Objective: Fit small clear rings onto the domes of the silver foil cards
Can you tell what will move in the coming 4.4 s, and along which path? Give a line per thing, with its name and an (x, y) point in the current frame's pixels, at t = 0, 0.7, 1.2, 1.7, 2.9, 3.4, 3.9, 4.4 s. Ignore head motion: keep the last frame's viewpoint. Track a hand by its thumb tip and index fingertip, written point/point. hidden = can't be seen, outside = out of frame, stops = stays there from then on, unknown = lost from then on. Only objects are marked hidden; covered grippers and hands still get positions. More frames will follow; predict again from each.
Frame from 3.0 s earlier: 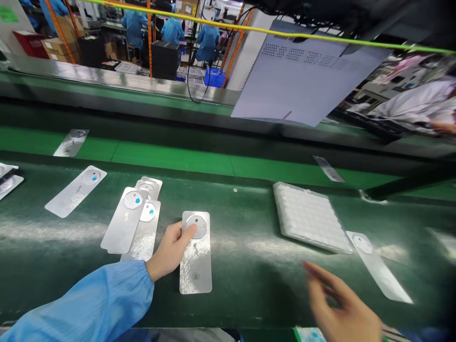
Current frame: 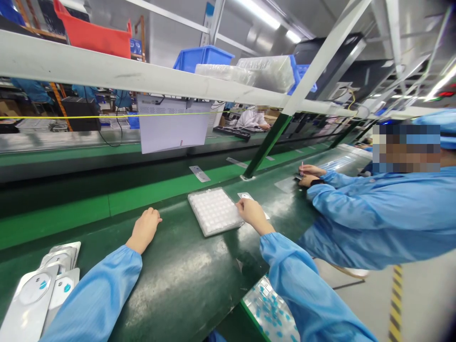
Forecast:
clear plastic ring tray: (214, 210) (209, 208) (181, 225) (179, 227) (178, 227) (184, 217) (183, 210) (181, 214)
left hand: (159, 219)/(158, 222) (146, 260)/(151, 250) (152, 256)/(157, 246) (154, 254)/(159, 246) stops
right hand: (234, 204)/(236, 204) (226, 204)/(222, 207) (200, 213)/(201, 220) (192, 212)/(199, 219) (190, 216)/(198, 219) (193, 205)/(197, 209) (193, 203)/(194, 205) (185, 211)/(187, 212)

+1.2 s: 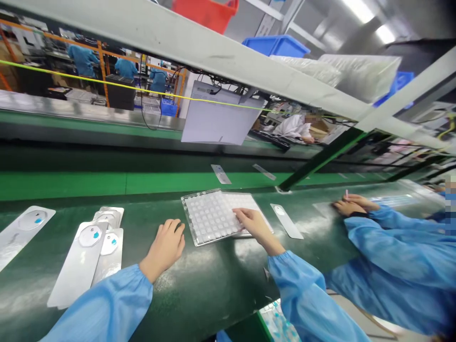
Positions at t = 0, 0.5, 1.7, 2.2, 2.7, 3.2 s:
clear plastic ring tray: (212, 217) (210, 217) (209, 217) (218, 209) (219, 203) (215, 206)
right hand: (231, 210)/(230, 217) (224, 206)/(229, 215) (224, 210)/(230, 215) (231, 200)/(233, 205) (232, 198)/(232, 201) (223, 204)/(224, 206)

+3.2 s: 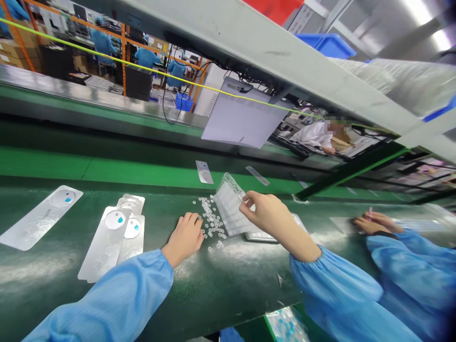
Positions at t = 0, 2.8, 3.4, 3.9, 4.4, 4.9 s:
silver foil card with dome: (204, 172) (196, 201) (197, 283) (194, 285) stops
clear plastic ring tray: (234, 205) (263, 218) stops
left hand: (201, 231)/(202, 226) (197, 201)/(192, 193) (205, 252)/(195, 234) (202, 262)/(198, 241) stops

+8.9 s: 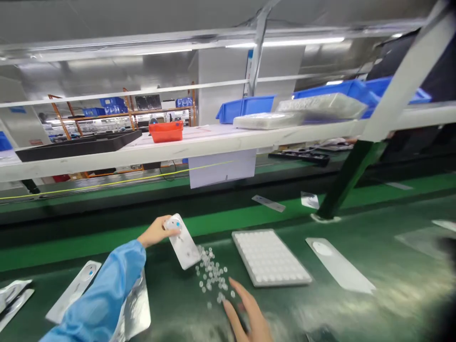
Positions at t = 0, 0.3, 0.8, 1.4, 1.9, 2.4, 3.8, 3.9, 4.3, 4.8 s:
silver foil card with dome: (182, 241) (178, 325) (184, 324) (191, 330) (193, 330) (196, 334) (195, 336) (196, 337) (197, 337) outside
left hand: (183, 231)/(179, 225) (188, 294)/(190, 288) (194, 298)/(189, 303) (190, 292)/(194, 304) (191, 289)/(194, 306) (188, 287)/(196, 293) (186, 285)/(195, 286) (187, 284)/(195, 286) (187, 286)/(187, 275) (201, 314)/(204, 302)
right hand: (225, 297)/(224, 279) (182, 323)/(177, 333) (199, 302)/(190, 295) (197, 297)/(190, 297) (199, 295)/(193, 295) (209, 284)/(210, 294) outside outside outside (199, 301)/(201, 319)

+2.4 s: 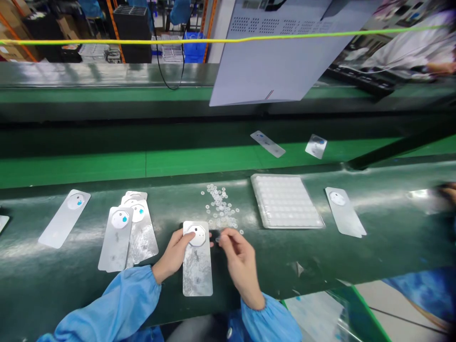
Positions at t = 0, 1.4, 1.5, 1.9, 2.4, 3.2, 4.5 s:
left hand: (197, 232)/(203, 234) (196, 231)/(201, 227) (196, 230)/(202, 227) (196, 232)/(191, 214) (213, 260)/(214, 246) (211, 257)/(217, 253) (207, 256)/(191, 215)
right hand: (224, 233)/(221, 239) (230, 291)/(227, 269) (230, 313)/(227, 290) (233, 288)/(228, 293) (214, 252)/(211, 261) (212, 255)/(212, 273) (208, 251)/(206, 256)

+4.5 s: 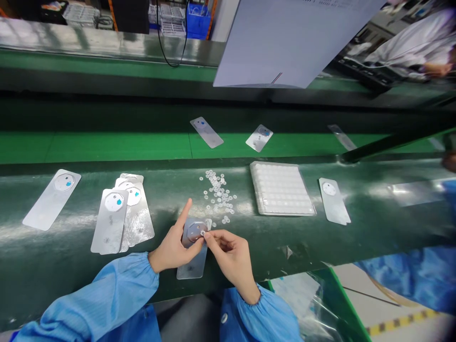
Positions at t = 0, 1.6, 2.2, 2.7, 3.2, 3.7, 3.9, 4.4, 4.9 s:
silver foil card with dome: (193, 250) (335, 199) stops
silver foil card with dome: (207, 132) hidden (194, 234) (195, 241) (196, 240) (197, 239) (196, 238) (195, 237) (193, 243)
small clear ring: hidden hidden hidden hidden hidden hidden hidden (228, 219) (208, 226)

